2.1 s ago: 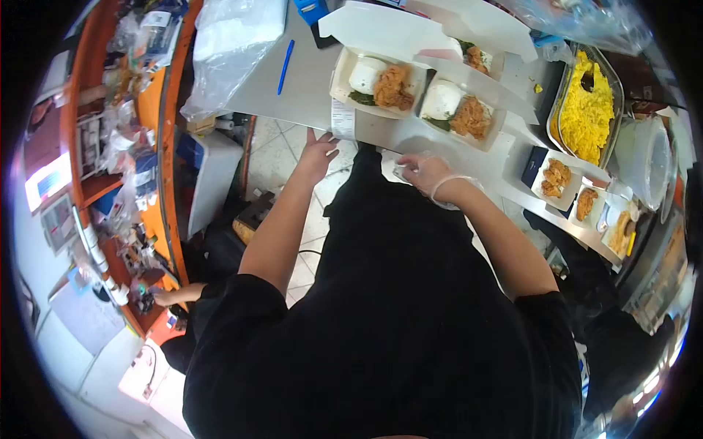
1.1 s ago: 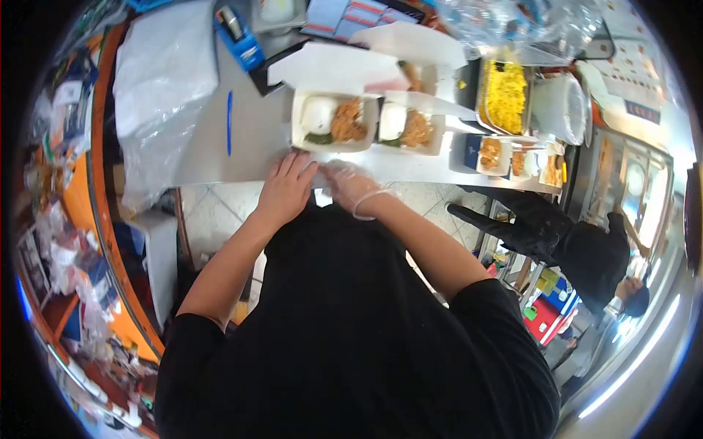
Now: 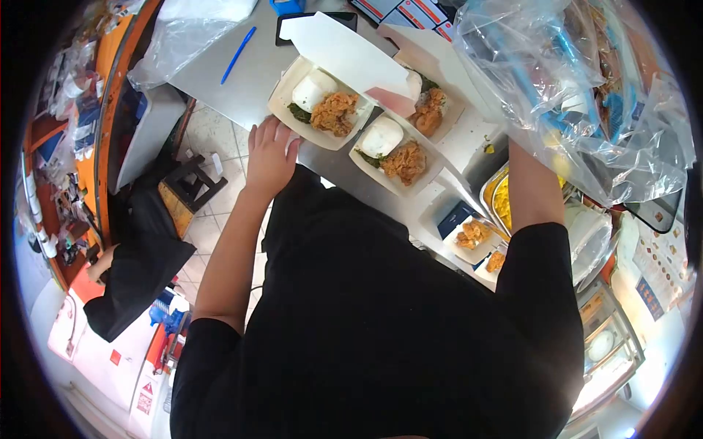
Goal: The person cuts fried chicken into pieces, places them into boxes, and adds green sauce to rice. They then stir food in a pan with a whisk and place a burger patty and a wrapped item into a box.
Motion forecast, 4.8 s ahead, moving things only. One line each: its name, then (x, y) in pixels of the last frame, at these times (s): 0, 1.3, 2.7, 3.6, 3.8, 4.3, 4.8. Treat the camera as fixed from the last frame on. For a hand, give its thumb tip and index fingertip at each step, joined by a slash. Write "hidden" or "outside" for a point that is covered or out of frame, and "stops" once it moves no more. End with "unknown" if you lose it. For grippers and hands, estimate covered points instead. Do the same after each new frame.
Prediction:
orange sauce packet: hidden hidden (522, 180) (299, 83) (299, 83) hidden hidden
left hand: (294, 140)/(291, 119) (262, 123)/(266, 106) (265, 150)/(271, 136) (277, 145)/(289, 130) (284, 141)/(294, 122) (320, 174)/(315, 153) (420, 268)/(418, 261)
right hand: (503, 70)/(502, 63) (466, 172)/(466, 172) (529, 188)/(528, 177) (415, 186)/(421, 177) (385, 229)/(393, 219) (337, 316)/(337, 315) (388, 336)/(387, 331)

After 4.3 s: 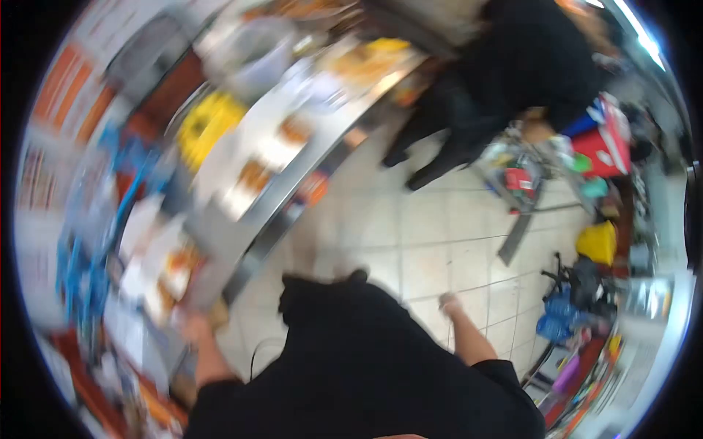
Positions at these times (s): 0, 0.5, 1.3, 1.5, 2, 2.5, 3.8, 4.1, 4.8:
left hand: (200, 305)/(193, 305) (322, 216)/(322, 218) (529, 213)/(517, 212) (563, 230)/(557, 225) (599, 226)/(596, 226) (575, 207)/(572, 207) (588, 167)/(586, 168) (577, 110)/(574, 111) (573, 98)/(570, 101)
right hand: (436, 301)/(437, 299) (451, 243)/(447, 242) (524, 286)/(520, 289) (534, 291)/(530, 293) (585, 288)/(584, 289) (617, 236)/(617, 237) (602, 124)/(600, 123) (593, 128)/(591, 128) (552, 47)/(549, 45)

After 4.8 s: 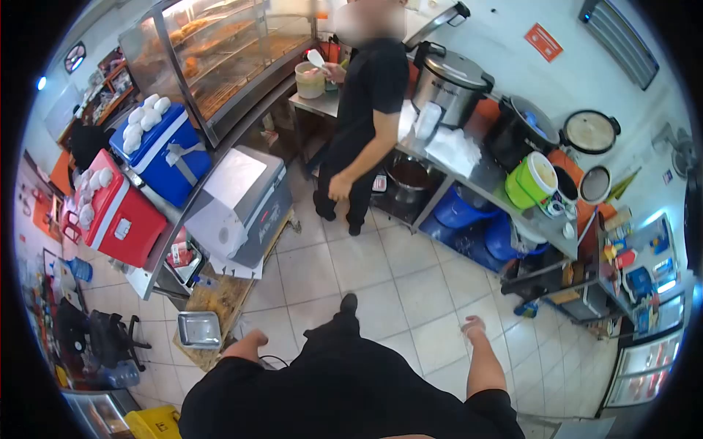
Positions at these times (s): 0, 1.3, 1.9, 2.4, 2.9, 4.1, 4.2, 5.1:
tall stack of clear plastic cups: (427, 120) (427, 120) (421, 121) (428, 126) (428, 127) (434, 104) (445, 101) (503, 146)
stack of small plastic lids: hidden hidden hidden (471, 155) (487, 193) (490, 166) stops
left hand: (264, 337)/(264, 335) (363, 219)/(362, 225) (421, 122)/(415, 108) (425, 128)/(428, 108) (425, 128)/(429, 115) (435, 113)/(427, 96) (447, 109)/(435, 93) (498, 152)/(498, 138)
right hand: (461, 326)/(466, 318) (424, 119)/(420, 103) (426, 120)/(420, 106) (462, 132)/(470, 137) (479, 174)/(494, 174) (492, 158)/(496, 150) (492, 159)/(494, 152) (508, 144)/(494, 147)

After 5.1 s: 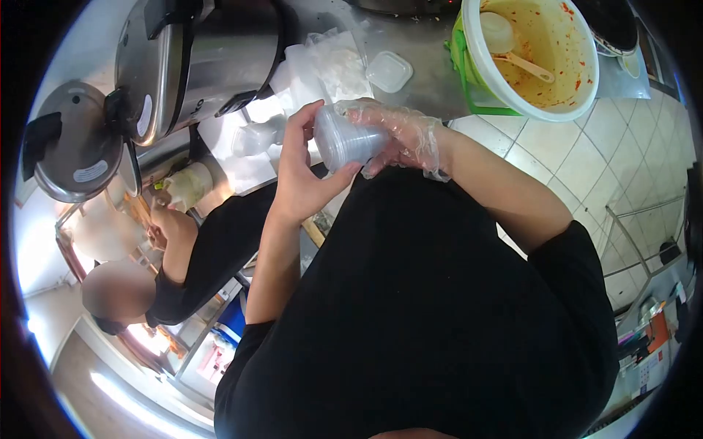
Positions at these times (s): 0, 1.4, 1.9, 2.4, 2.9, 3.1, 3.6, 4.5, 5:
tall stack of clear plastic cups: (347, 137) (190, 214) (277, 92) (344, 43) hidden hidden hidden hidden hidden
small clear plastic cup: hidden hidden (354, 178) (454, 144) (379, 187) (384, 218) (467, 330) (571, 372) (575, 375)
left hand: (355, 165)/(322, 104) (211, 229)/(179, 187) (301, 97)/(265, 69) (367, 94)/(335, 46) (389, 231)/(398, 161) (384, 259)/(414, 216) (451, 330)/(491, 341) (567, 374)/(575, 379) (575, 379)/(573, 386)
right hand: (350, 112)/(340, 113) (207, 201)/(227, 168) (380, 164)/(339, 141) (484, 133)/(441, 107) (370, 177)/(357, 152) (389, 211)/(384, 176) (476, 338)/(498, 309) (567, 378)/(574, 363) (571, 374)/(572, 369)

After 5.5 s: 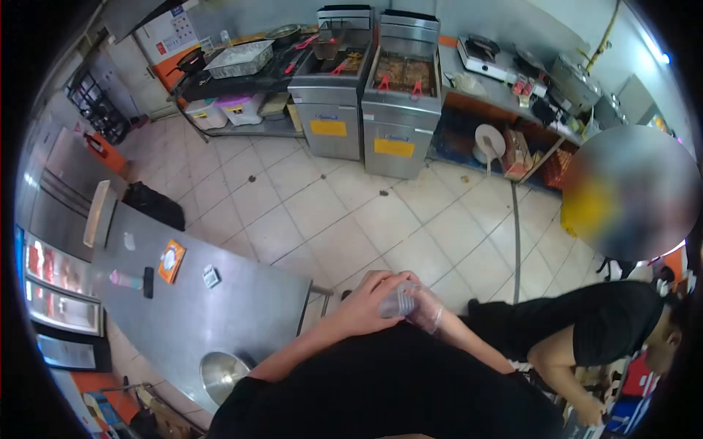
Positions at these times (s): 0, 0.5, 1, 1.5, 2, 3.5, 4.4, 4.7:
small clear plastic cup: (398, 301) (339, 145) (230, 143) (196, 109) (177, 96) (184, 85) (190, 86) (183, 83)
left hand: (399, 316)/(404, 277) (334, 146)/(332, 118) (232, 138)/(216, 133) (196, 104)/(193, 99) (177, 92)/(175, 88) (179, 79)/(183, 71) (190, 84)/(189, 79) (182, 82)/(184, 74)
right hand: (404, 288)/(397, 278) (340, 128)/(340, 126) (240, 99)/(237, 109) (272, 120)/(274, 125) (207, 99)/(210, 101) (190, 80)/(192, 83) (197, 73)/(198, 69) (211, 81)/(215, 80)

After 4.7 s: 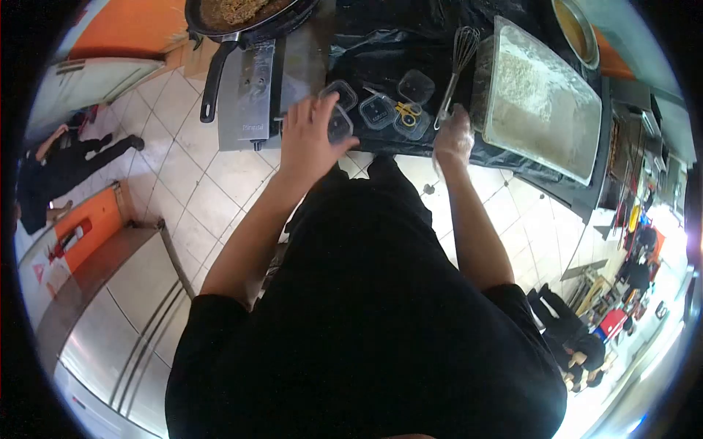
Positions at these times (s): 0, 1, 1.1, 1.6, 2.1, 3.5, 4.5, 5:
metal whisk: (457, 72) outside outside outside outside outside outside outside
black frying pan with food: (246, 11) (246, 11) (246, 11) (246, 11) (246, 11) outside outside outside
left hand: (354, 138)/(337, 94) (293, 176)/(290, 156) (269, 179)/(262, 163) (323, 233)/(317, 229) (337, 235)/(333, 233) (211, 103)/(233, 108) (236, 82)/(240, 96) (243, 80)/(249, 95)
right hand: (443, 112)/(452, 104) outside outside outside outside outside outside outside

